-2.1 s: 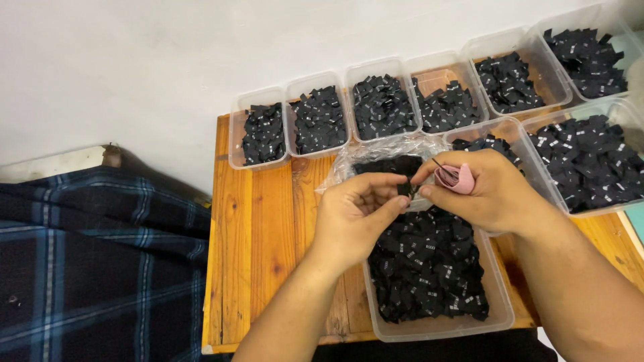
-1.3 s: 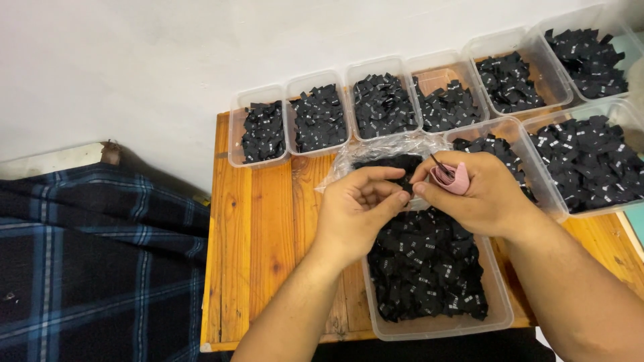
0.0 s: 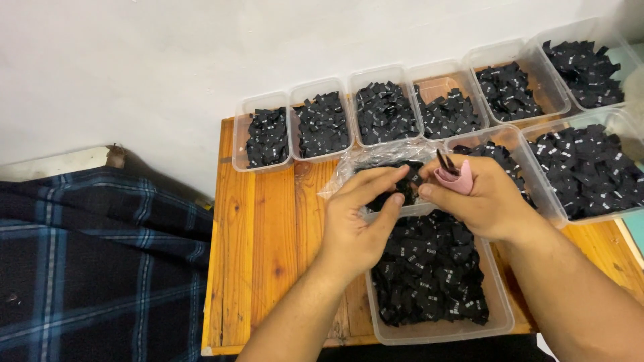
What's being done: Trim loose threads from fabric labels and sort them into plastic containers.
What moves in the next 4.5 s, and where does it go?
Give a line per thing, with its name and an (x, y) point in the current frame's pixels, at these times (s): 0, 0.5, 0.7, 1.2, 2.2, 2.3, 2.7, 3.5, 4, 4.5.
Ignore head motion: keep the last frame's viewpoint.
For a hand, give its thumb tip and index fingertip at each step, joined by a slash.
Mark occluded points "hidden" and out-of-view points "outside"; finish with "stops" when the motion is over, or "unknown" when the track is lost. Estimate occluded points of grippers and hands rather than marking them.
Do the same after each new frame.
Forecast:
pink-handled thread snips: (453, 174) (444, 192) (450, 186) (429, 183) (424, 186) stops
small black fabric label: (412, 182) (417, 191) (417, 192) (402, 179) (402, 183) (402, 183) (399, 182) (394, 183) stops
left hand: (399, 193)/(404, 168) (412, 200)/(418, 190) (410, 199)/(412, 189) (392, 182)/(394, 175) (393, 184)/(393, 180) (393, 184)/(393, 180) (392, 183)/(392, 179) (390, 184)/(390, 183) (386, 183)/(388, 182) (392, 186)/(393, 179)
right hand: (419, 188)/(420, 183) (424, 197)/(423, 196) (424, 193)/(422, 190) (425, 190)/(415, 186) (418, 192)/(413, 191) (417, 192)/(414, 191) (416, 190)/(414, 187) (415, 187)/(408, 189) (415, 186)/(406, 188) (420, 185)/(411, 189)

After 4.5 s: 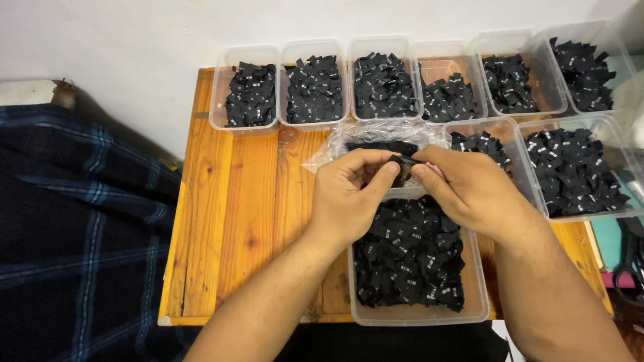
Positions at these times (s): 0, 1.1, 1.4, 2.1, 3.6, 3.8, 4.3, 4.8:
pink-handled thread snips: (425, 165) (443, 156) (445, 155) (448, 157) (433, 175) (432, 174) (435, 172) (435, 178)
left hand: (396, 163)/(398, 155) (332, 112)/(328, 93) (347, 115)/(349, 95) (379, 235)/(382, 248) (398, 177)/(392, 159) (396, 176)/(393, 154) (397, 172)/(392, 145) (403, 178)/(396, 147)
right hand: (423, 166)/(410, 170) (435, 156)/(447, 173) (437, 155)/(445, 172) (439, 158)/(455, 175) (423, 178)/(421, 181) (421, 178)/(419, 181) (424, 175)/(420, 177) (424, 180)/(420, 185)

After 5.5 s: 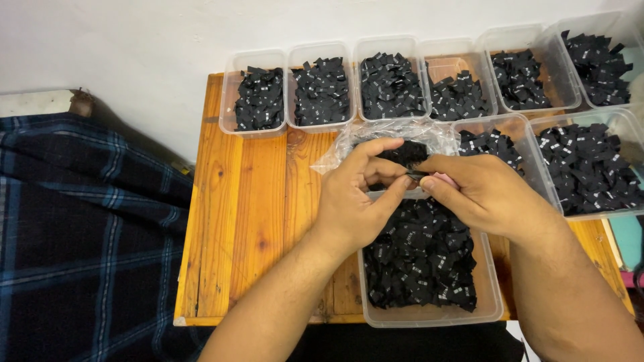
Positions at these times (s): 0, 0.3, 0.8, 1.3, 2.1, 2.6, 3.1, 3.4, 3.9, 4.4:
pink-handled thread snips: (438, 177) (437, 178) (441, 175) (438, 178) (436, 180) (437, 181) (442, 173) (442, 166) (443, 166) (458, 176)
small black fabric label: (412, 176) (412, 176) (413, 176) (413, 178) (414, 180) (414, 180) (407, 172) (396, 162) (396, 160) (403, 166)
left hand: (406, 180)/(400, 143) (406, 181)/(400, 144) (406, 179)/(400, 145) (407, 183)/(400, 145) (408, 185)/(403, 146) (410, 187)/(404, 148) (402, 180)/(404, 153) (391, 168)/(393, 152) (385, 162)/(392, 154) (395, 169)/(396, 150)
right hand: (426, 180)/(426, 188) (426, 182)/(425, 186) (432, 178)/(430, 184) (427, 182)/(432, 192) (425, 183)/(441, 195) (425, 183)/(446, 199) (431, 174)/(431, 180) (430, 176)/(433, 157) (431, 177)/(420, 143) (424, 183)/(422, 171)

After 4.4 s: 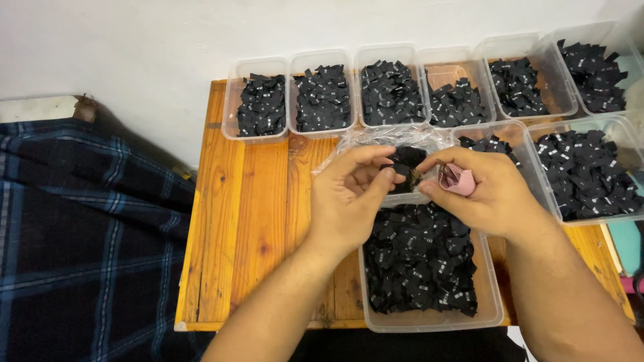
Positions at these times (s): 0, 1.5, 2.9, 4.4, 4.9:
pink-handled thread snips: (455, 179) (468, 166) (618, 93) (472, 191) (469, 200)
small black fabric label: (401, 169) (417, 173) hidden hidden hidden
left hand: (393, 172)/(394, 153) (402, 178)/(398, 153) (414, 195)/(420, 186) (417, 221)/(411, 217) (419, 218)/(418, 217)
right hand: (422, 186)/(420, 174) (434, 172)/(436, 174) (615, 96)/(624, 70) (436, 199)/(429, 180) (435, 206)/(426, 192)

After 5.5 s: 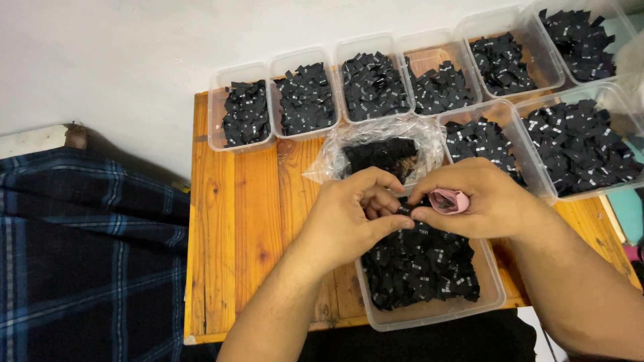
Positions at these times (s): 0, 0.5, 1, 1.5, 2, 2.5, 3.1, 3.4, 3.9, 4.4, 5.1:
pink-handled thread snips: (449, 201) (452, 203) (455, 192) (460, 178) (456, 179) (456, 181) (431, 179) (427, 181) (425, 185) stops
small black fabric label: (406, 211) (409, 204) (413, 198) (414, 188) (412, 185) (413, 183) (406, 176) (405, 176) (407, 182) stops
left hand: (412, 224)/(404, 196) (406, 212)/(408, 189) (411, 206)/(402, 185) (382, 169)/(388, 150) (394, 170)/(389, 163) (412, 193)/(411, 179) (403, 183)/(401, 175) (400, 180)/(399, 171) (403, 184)/(403, 181) (404, 185)/(405, 186) (403, 186)/(404, 187)
right hand: (414, 216)/(412, 204) (414, 206)/(407, 198) (419, 198)/(418, 195) (424, 182)/(427, 183) (422, 184)/(423, 183) (420, 179)/(419, 176) (431, 177)/(413, 182) (430, 181)/(416, 186) (428, 185)/(419, 192) (423, 183)/(416, 191) (417, 184)/(422, 199)

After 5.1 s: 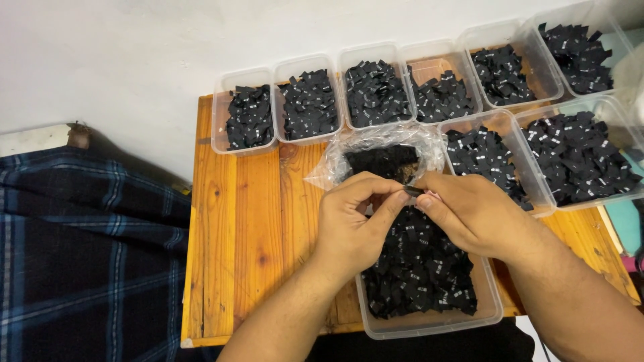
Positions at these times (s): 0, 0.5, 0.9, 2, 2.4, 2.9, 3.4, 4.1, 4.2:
pink-handled thread snips: (425, 194) (436, 182) (440, 183) (451, 190) (458, 186) (455, 186) (452, 190) (427, 190) (427, 190)
small black fabric label: (409, 190) (403, 180) (397, 183) (409, 189) (414, 188) (414, 187) (407, 182) stops
left hand: (404, 191)/(406, 191) (397, 186)/(398, 172) (396, 192)/(400, 169) (401, 188)/(402, 181) (407, 190)/(402, 190) (405, 191)/(410, 181) (404, 189)/(407, 178) stops
right hand: (418, 189)/(422, 204) (439, 184)/(425, 190) (438, 181)/(425, 189) (418, 192)/(413, 190) (421, 191)/(420, 188) (419, 187)/(416, 187) (427, 197)/(421, 184) (426, 194)/(423, 196) (425, 194)/(421, 195)

